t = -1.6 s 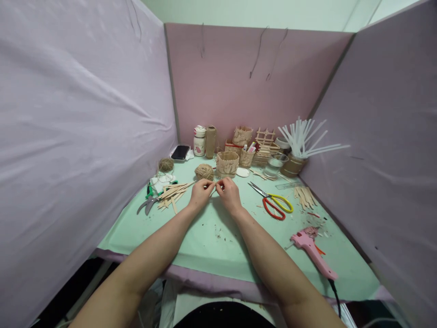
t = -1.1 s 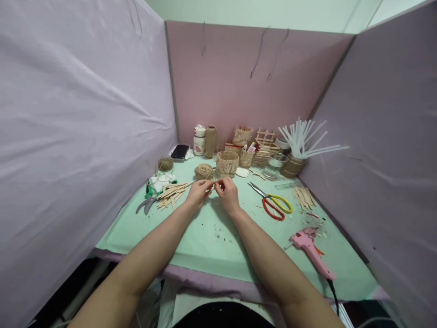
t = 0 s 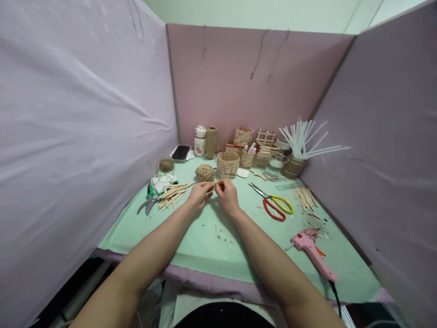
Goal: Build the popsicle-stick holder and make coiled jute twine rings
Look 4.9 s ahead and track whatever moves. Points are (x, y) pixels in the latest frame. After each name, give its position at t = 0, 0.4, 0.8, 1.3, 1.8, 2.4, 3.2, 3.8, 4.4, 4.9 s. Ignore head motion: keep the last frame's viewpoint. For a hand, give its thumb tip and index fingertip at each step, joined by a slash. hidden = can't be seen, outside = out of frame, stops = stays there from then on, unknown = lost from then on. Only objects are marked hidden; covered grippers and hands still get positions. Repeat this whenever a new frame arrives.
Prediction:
left hand: (215, 183)/(214, 186) (214, 181)/(211, 182) (214, 180)/(213, 181) (215, 182)/(214, 185) (218, 184)/(215, 184) (217, 185)/(216, 184) (220, 191)/(221, 189) (216, 185)/(217, 184) stops

